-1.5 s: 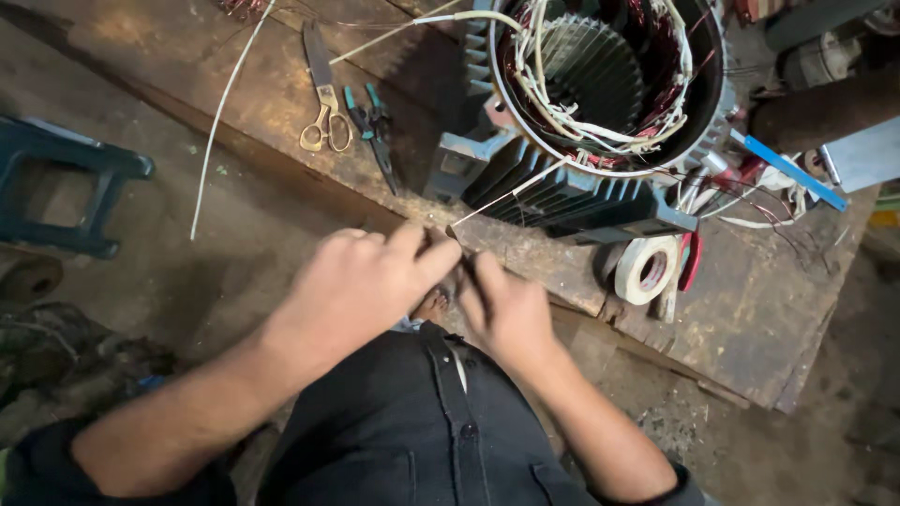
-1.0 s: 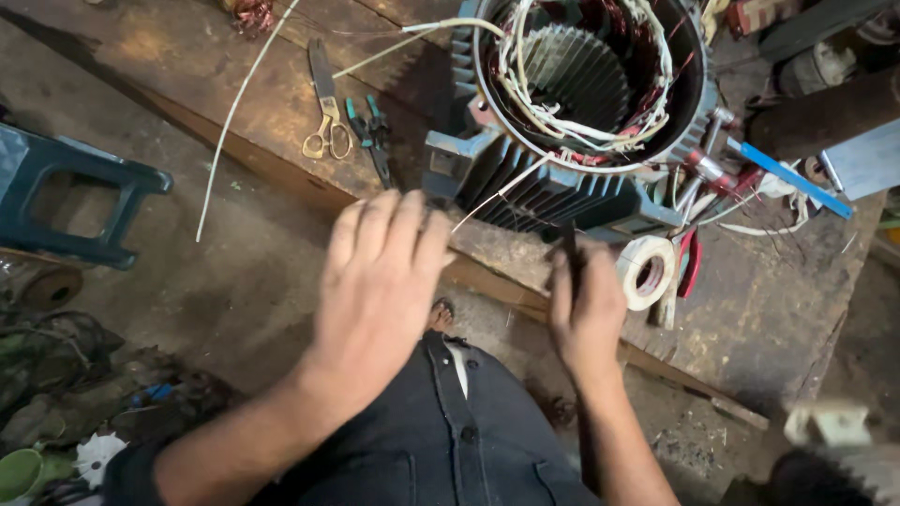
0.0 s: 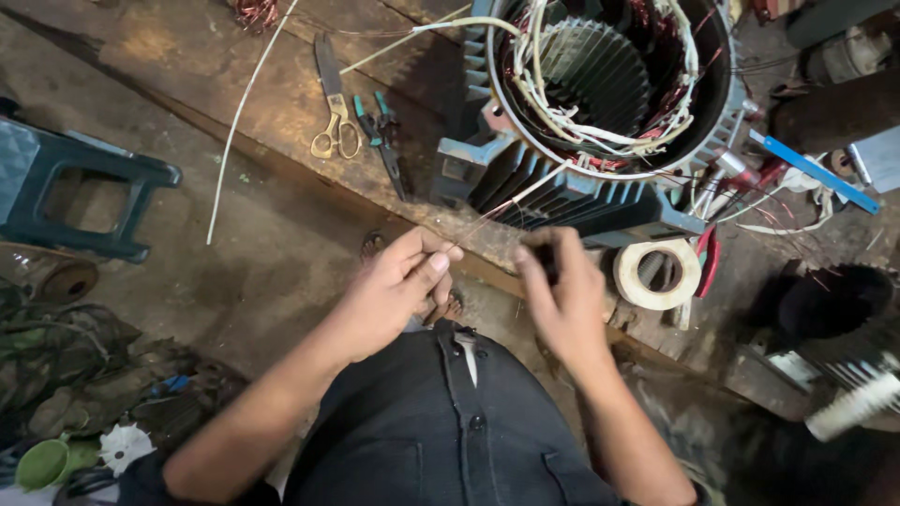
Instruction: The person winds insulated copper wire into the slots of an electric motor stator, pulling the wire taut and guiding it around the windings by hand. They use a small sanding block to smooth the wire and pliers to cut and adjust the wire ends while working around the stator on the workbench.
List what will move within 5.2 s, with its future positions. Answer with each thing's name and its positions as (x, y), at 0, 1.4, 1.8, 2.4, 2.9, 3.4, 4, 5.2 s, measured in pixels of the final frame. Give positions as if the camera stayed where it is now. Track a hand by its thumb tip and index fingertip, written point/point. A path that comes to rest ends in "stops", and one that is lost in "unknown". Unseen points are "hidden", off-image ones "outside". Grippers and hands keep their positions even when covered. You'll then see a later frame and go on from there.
flat dark scraper blade: (543, 259) (545, 214) (541, 219) (549, 290) hidden hidden hidden (579, 301)
copper lead wire with white sleeve: (509, 202) (510, 206) (522, 200) (537, 220) (528, 219) (526, 219) (529, 227) (543, 174)
left hand: (444, 258)/(455, 259) (456, 208)/(505, 264) (471, 199)/(499, 260) (530, 264)/(509, 244) (482, 271)/(487, 283) (470, 271)/(480, 291) (448, 328)/(466, 296) (538, 224)/(533, 189)
right hand: (526, 248)/(536, 241) (513, 230)/(501, 203) (505, 225)/(501, 226) (509, 297)/(509, 295) (517, 278)/(528, 265) (508, 276)/(524, 268) (505, 296)/(521, 271) (576, 317)/(585, 300)

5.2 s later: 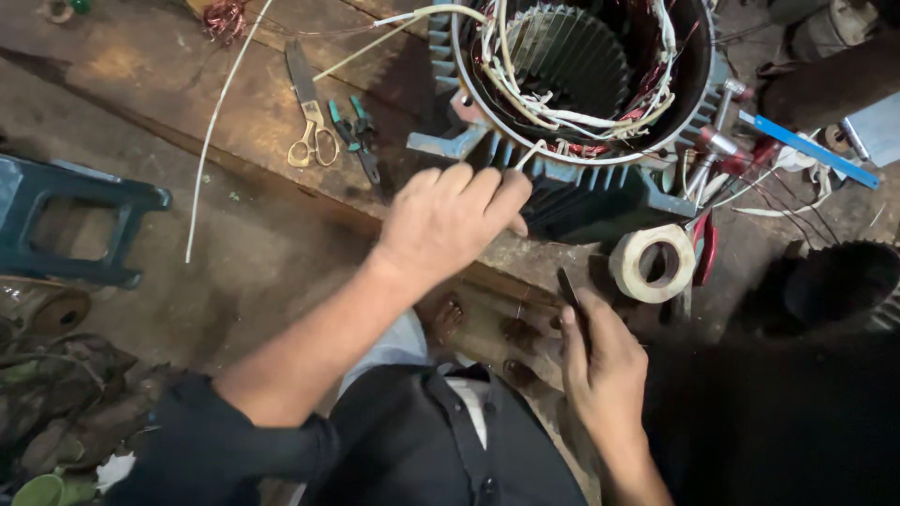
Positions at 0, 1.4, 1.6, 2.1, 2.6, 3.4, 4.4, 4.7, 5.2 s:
flat dark scraper blade: (570, 295) hidden (515, 217) (514, 226) (513, 234) (501, 247) (500, 253) (491, 276) (513, 223)
copper lead wire with white sleeve: (520, 166) (501, 207) (503, 208) (513, 217) (508, 217) (516, 219) (516, 219) (517, 224) (514, 212)
left hand: (519, 218)/(511, 182) (426, 308)/(429, 289) (432, 307)/(430, 292) (415, 295)/(439, 271) (406, 305)/(437, 273) (416, 326)/(447, 289) (415, 317)/(441, 281) (413, 314)/(440, 282) (411, 301)/(441, 274)
right hand: (568, 312)/(576, 294) (491, 281)/(495, 263) (492, 277)/(495, 258) (499, 280)/(505, 260) (500, 272)/(511, 262) (497, 267)/(501, 251) (498, 275)/(509, 258) (484, 290)/(494, 275) (500, 282)/(509, 265)

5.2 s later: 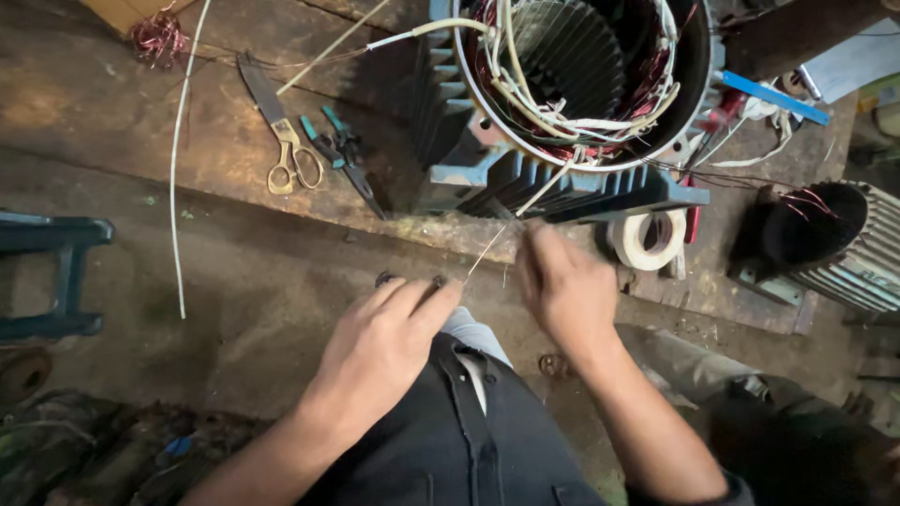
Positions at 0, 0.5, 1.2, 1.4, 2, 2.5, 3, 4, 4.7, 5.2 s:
flat dark scraper blade: (509, 218) (503, 204) (493, 183) (470, 264) (488, 237) (495, 232) (501, 227) (464, 264) stops
copper lead wire with white sleeve: (517, 214) (511, 212) (489, 202) (496, 206) (503, 202) (502, 209) (500, 206) (499, 210) (497, 204) (501, 210)
left hand: (428, 321)/(453, 289) (435, 325)/(449, 290) (423, 326)/(447, 269) (425, 315)/(448, 265) (445, 272)/(445, 264) (439, 301)/(455, 276) (441, 310)/(450, 281) (431, 304)/(451, 263) (425, 303)/(450, 265) (441, 300)/(452, 277)
right hand: (506, 279)/(512, 261) (500, 269)/(503, 245) (496, 237)/(503, 225) (488, 252)/(495, 236) (500, 260)/(503, 244) (488, 259)/(495, 241) (490, 263)/(498, 248) (481, 267)/(490, 252) (493, 250)/(506, 236) (480, 271)/(488, 249)

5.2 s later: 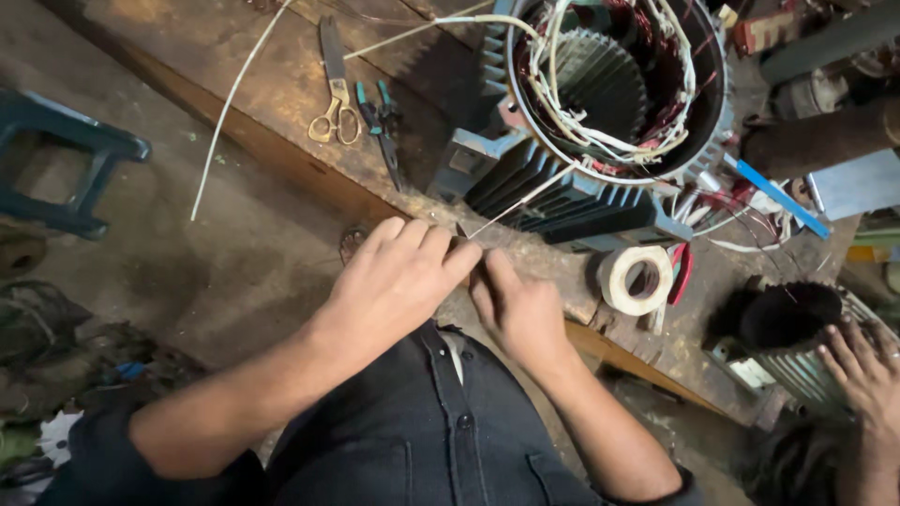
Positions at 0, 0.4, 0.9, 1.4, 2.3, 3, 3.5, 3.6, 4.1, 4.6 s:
flat dark scraper blade: (470, 247) (528, 232) (542, 223) (556, 214) (521, 199) (517, 201) (514, 204) (462, 254) (567, 198) (517, 195)
copper lead wire with white sleeve: (520, 202) (527, 203) (522, 198) (516, 193) (518, 195) (516, 196) (518, 194) (521, 199) (513, 185) (515, 197)
left hand: (445, 266)/(460, 249) (467, 273)/(474, 261) (436, 279)/(462, 252) (457, 260)/(469, 246) (442, 270)/(455, 256) (437, 260)/(452, 247) (443, 276)/(459, 247) (438, 266)/(461, 238) (447, 243)/(456, 232) (428, 277)/(449, 255)
right hand: (484, 263)/(497, 245) (521, 257)/(529, 248) (495, 258)/(512, 244) (539, 241)/(548, 249) (503, 247)/(517, 243) (496, 244)/(513, 240) (479, 239)/(499, 242) (475, 244)/(492, 243) (525, 241)/(539, 241) (484, 240)/(501, 234)

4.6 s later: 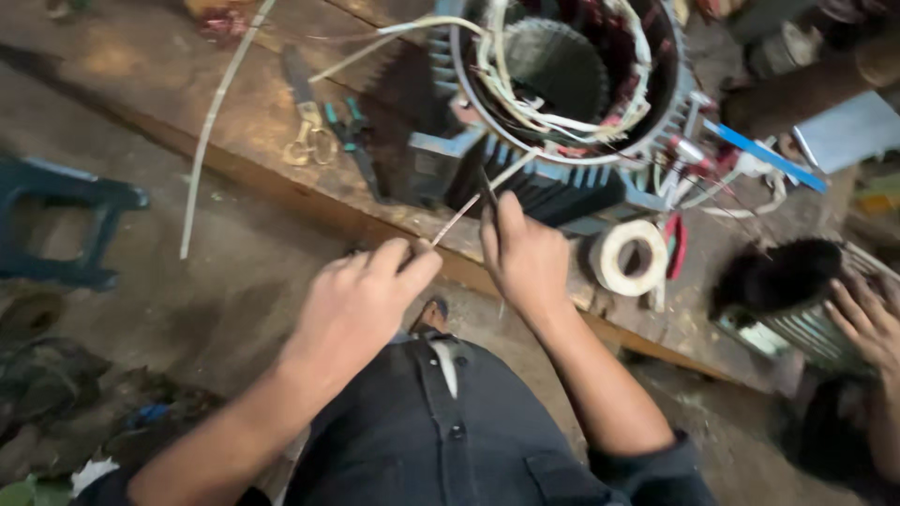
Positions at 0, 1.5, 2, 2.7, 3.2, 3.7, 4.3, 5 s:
blue motor stator with windings: (557, 87) (557, 87) (557, 87) (557, 87) (557, 87) (557, 87) (557, 87) (581, 95)
flat dark scraper blade: (488, 191) (532, 204) (542, 201) (558, 196) (493, 198) (462, 274) (647, 251) hidden
copper lead wire with white sleeve: (481, 194) (482, 189) (481, 193) (515, 167) (487, 195) (481, 206) (499, 219) (499, 219)
left hand: (405, 284)/(424, 259) (411, 249)/(416, 235) (412, 281)/(427, 252) (491, 200)/(486, 194) (424, 279)/(441, 245) (409, 284)/(408, 274) (320, 211)/(318, 204) (510, 8)/outside
right hand: (462, 241)/(478, 232) (504, 253)/(520, 242) (471, 246)/(485, 240) (548, 214)/(549, 219) (477, 243)/(495, 241) (480, 294)/(489, 283) (634, 257)/(657, 236) (691, 259)/(665, 225)

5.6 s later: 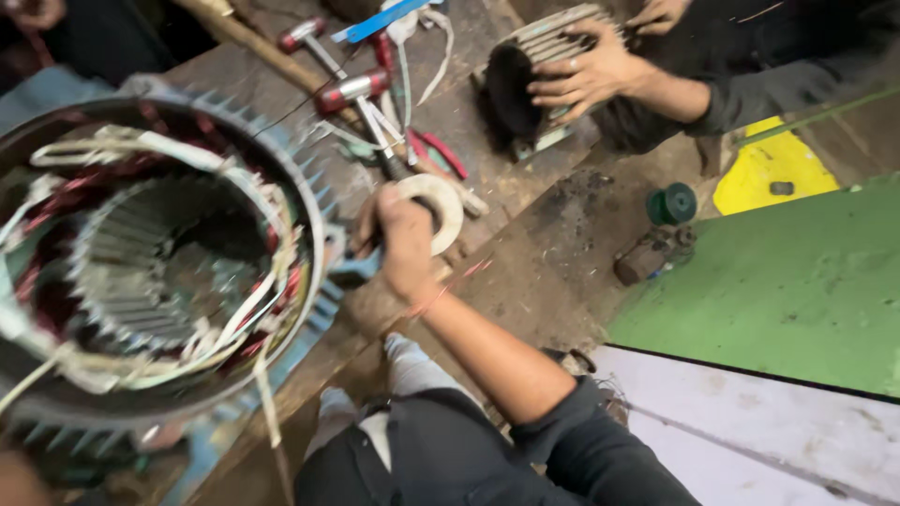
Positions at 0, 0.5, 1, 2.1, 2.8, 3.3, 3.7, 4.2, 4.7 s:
blue motor stator with windings: (148, 281) (200, 263) (93, 315) stops
copper lead wire with white sleeve: (273, 429) (273, 429) (273, 429) (336, 352) (351, 373) (287, 395) (298, 379) (289, 413) (312, 415)
copper lead wire with long cream sleeve: (25, 382) (25, 382) (25, 382) (138, 259) (348, 303) (365, 290) (376, 283) (370, 274) (371, 271)
right hand: (391, 186)/(362, 227) (346, 202)/(345, 243) (193, 50)/(221, 111) (357, 344)/(372, 345) (380, 351)/(390, 348) (376, 343)/(361, 339) (359, 361)/(346, 355) (368, 337)/(349, 312) (355, 321)/(343, 299)

